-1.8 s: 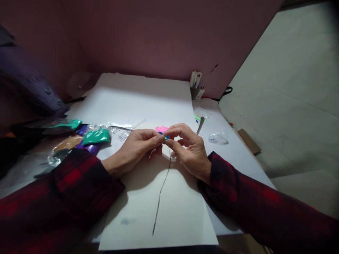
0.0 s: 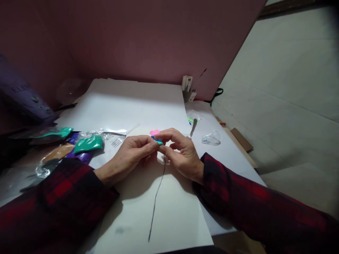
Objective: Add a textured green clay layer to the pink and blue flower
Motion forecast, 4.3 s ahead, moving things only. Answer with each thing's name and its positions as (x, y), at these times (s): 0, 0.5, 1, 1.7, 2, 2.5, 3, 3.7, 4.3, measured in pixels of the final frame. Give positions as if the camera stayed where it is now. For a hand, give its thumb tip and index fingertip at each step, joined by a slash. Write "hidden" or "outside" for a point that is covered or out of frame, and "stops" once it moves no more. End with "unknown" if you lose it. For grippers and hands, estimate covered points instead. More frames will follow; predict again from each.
small green clay piece: (159, 143) (159, 143) (158, 143) (158, 144) (157, 142) (155, 144) (148, 136) (150, 136) hidden
left hand: (160, 143)/(153, 157) (159, 143)/(158, 154) (157, 140)/(155, 156) (160, 144)/(157, 154) (159, 142)/(156, 155) (162, 144)/(158, 152) (152, 133)/(154, 134) (154, 135)/(154, 132) (154, 137)/(151, 136)
right hand: (159, 146)/(156, 142) (160, 145)/(157, 143) (159, 145)/(160, 144) (158, 147)/(159, 145) (160, 146)/(156, 141) (161, 147)/(156, 145) (174, 131)/(172, 127) stops

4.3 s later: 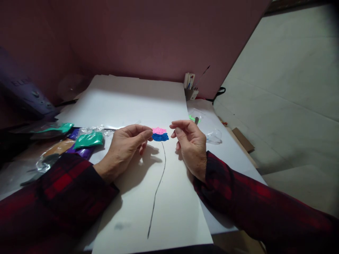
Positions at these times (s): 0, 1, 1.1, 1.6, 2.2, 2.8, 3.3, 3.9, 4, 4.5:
small green clay piece: hidden (153, 138) (153, 138) (152, 134) (152, 136) (148, 132) (145, 132) (148, 133) (151, 135) (151, 137)
left hand: (154, 133)/(152, 133) (161, 141)/(160, 138) (159, 139)/(162, 135) (157, 136)/(160, 132) (159, 138)/(155, 137) (152, 129)/(153, 129) (155, 134)/(151, 128) (152, 128)/(154, 138) (154, 131)/(156, 135) (158, 138)/(158, 134)
right hand: (176, 128)/(173, 125) (171, 131)/(167, 130) (171, 131)/(167, 130) (171, 131)/(167, 130) (171, 131)/(167, 130) (176, 129)/(172, 127) stops

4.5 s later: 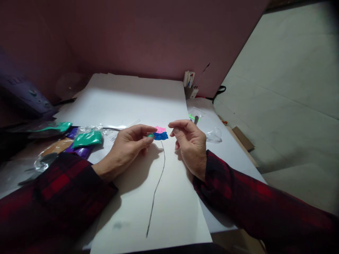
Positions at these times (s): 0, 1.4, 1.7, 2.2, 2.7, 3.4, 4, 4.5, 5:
left hand: (157, 137)/(157, 133) (158, 136)/(153, 137) (159, 138)/(156, 133) (158, 138)/(153, 134) (154, 132)/(152, 135) (155, 136)/(150, 130) (155, 132)/(153, 135) (156, 134)/(156, 134) (156, 136)/(156, 131)

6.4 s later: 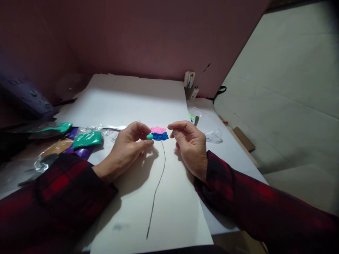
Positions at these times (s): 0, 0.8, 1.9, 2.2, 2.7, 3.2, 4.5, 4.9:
small green clay piece: (149, 137) (154, 138) (163, 140) (162, 141) (164, 134) (161, 139) stops
left hand: (157, 139)/(151, 134) (158, 140)/(157, 135) (159, 142)/(162, 140) (159, 144)/(162, 142) (157, 141)/(162, 136) (152, 136)/(154, 134) (151, 138)/(158, 138) (151, 137)/(158, 138)
right hand: (174, 129)/(170, 128) (174, 129)/(169, 128) (175, 131)/(169, 128) (176, 130)/(171, 129) (178, 139)/(167, 130) (170, 145)/(162, 141) stops

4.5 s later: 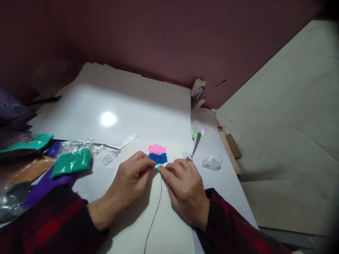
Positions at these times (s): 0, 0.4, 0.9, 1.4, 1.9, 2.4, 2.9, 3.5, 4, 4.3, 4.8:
left hand: (149, 167)/(158, 168) (149, 166)/(158, 168) (150, 165)/(156, 167) (150, 165)/(156, 167) (149, 165)/(155, 165) (150, 165)/(155, 166) (150, 163)/(154, 164) (153, 160)/(153, 165) (156, 170)/(157, 174) (160, 181)/(154, 186) (156, 183)/(155, 188)
right hand: (168, 176)/(159, 167) (167, 176)/(159, 166) (166, 176)/(159, 167) (166, 177)/(158, 169) (169, 178)/(161, 168) (167, 176)/(158, 168) (167, 175)/(158, 167) (196, 148)/(199, 149) (194, 151)/(195, 150) (156, 148)/(154, 148) (129, 141)/(128, 144)

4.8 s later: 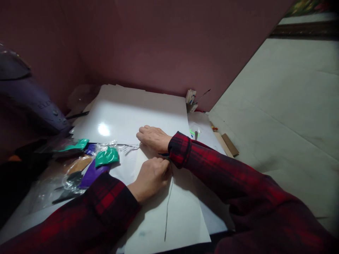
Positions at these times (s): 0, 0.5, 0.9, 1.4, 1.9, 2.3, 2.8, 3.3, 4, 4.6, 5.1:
clear plastic fork: (133, 147) (187, 129) (195, 158) (189, 164) (185, 153) (187, 160) (185, 162) (185, 161) (183, 161) stops
left hand: (168, 169)/(167, 173) (170, 179)/(167, 182) (177, 201)/(169, 185) (181, 194)/(171, 186) (178, 181)/(172, 182) (177, 180)/(172, 182) (176, 179)/(172, 183) (175, 178)/(172, 184) (174, 177)/(173, 183) stops
right hand: (143, 140)/(142, 143) (185, 137)/(183, 129) (197, 150)/(196, 160) (185, 156)/(184, 160) (185, 153)/(179, 149) (184, 150)/(182, 152) (183, 149)/(184, 156) (186, 148)/(183, 156) (181, 150)/(183, 156) (178, 151)/(180, 158) (177, 151)/(179, 158)

